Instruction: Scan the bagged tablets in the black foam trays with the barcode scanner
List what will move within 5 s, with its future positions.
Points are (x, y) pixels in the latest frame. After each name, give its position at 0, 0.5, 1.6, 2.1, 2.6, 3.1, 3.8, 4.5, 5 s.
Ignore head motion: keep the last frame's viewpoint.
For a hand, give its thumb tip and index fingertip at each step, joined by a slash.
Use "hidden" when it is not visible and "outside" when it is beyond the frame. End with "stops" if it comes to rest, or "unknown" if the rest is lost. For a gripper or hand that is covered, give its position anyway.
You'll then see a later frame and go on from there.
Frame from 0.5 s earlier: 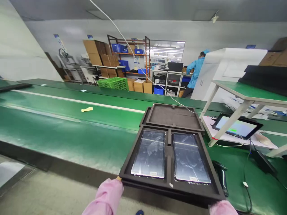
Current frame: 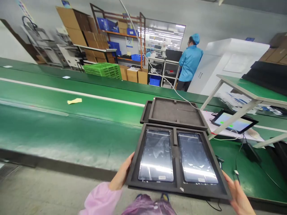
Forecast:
black foam tray: (176, 158) (176, 148) (174, 137) (171, 128) stops
black foam tray: hidden (176, 184) (173, 166) (171, 151) stops
black foam tray: hidden hidden (172, 183) (171, 165) stops
black barcode scanner: (219, 161) (219, 161) (219, 161) (219, 161) (218, 165) (220, 160) (205, 158) (173, 152) (167, 164)
bagged tablet: (157, 155) (157, 145) (158, 133) (156, 126) (159, 125) stops
bagged tablet: (196, 157) (193, 147) (190, 136) (185, 128) stops
bagged tablet: hidden (197, 183) (196, 164) (190, 151) stops
left hand: (136, 158)/(138, 151) (140, 155)/(141, 142) (139, 146)/(143, 148) unknown
right hand: (221, 174)/(215, 168) (212, 165)/(211, 153) (215, 156)/(203, 156) (207, 142)/(200, 142) (217, 160)/(218, 159) (215, 154)/(215, 144) (198, 150)/(201, 145) (166, 148)/(172, 139) (161, 157)/(167, 147)

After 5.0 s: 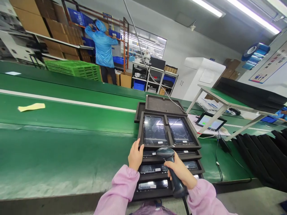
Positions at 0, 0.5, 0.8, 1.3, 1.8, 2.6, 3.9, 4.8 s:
black barcode scanner: (172, 167) (173, 171) (180, 171) (207, 168) (210, 185) (178, 192) (173, 214) (217, 206)
right hand: (166, 162)/(168, 151) (167, 166)/(168, 154) (174, 166)/(174, 155) (200, 162)/(200, 152) (204, 181)/(201, 167) (172, 188)/(175, 169) (166, 208)/(171, 188) (210, 203)/(208, 184)

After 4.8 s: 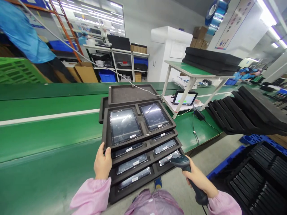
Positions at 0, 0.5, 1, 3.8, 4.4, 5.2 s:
black foam tray: (140, 122) (141, 120) (141, 122) (139, 92) stops
black barcode scanner: (188, 173) (192, 141) hidden hidden hidden hidden
bagged tablet: (124, 125) (124, 125) (127, 124) (133, 124) hidden hidden
bagged tablet: (154, 116) (154, 116) (154, 116) (115, 133) (126, 135) (128, 134)
bagged tablet: (161, 136) (161, 136) (161, 136) (161, 136) (156, 124) (154, 123)
left hand: (108, 147)/(103, 143) (115, 137)/(112, 135) (121, 122)/(118, 127) (101, 134)/(102, 135) (117, 134)/(116, 134) (109, 136)/(110, 133)
right hand: (184, 172)/(183, 156) (188, 136)/(190, 136) (176, 121)/(180, 119) (161, 98)/(161, 99) (156, 118)/(160, 117) (155, 113)/(157, 116)

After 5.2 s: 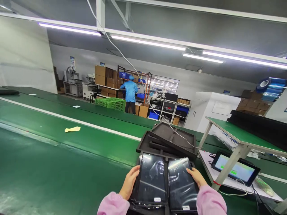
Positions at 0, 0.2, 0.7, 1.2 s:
bagged tablet: (182, 183) (185, 180) (152, 179) (151, 179)
right hand: (186, 169)/(187, 174) (188, 162)/(188, 161) (161, 167)/(164, 170) (157, 166)/(157, 170)

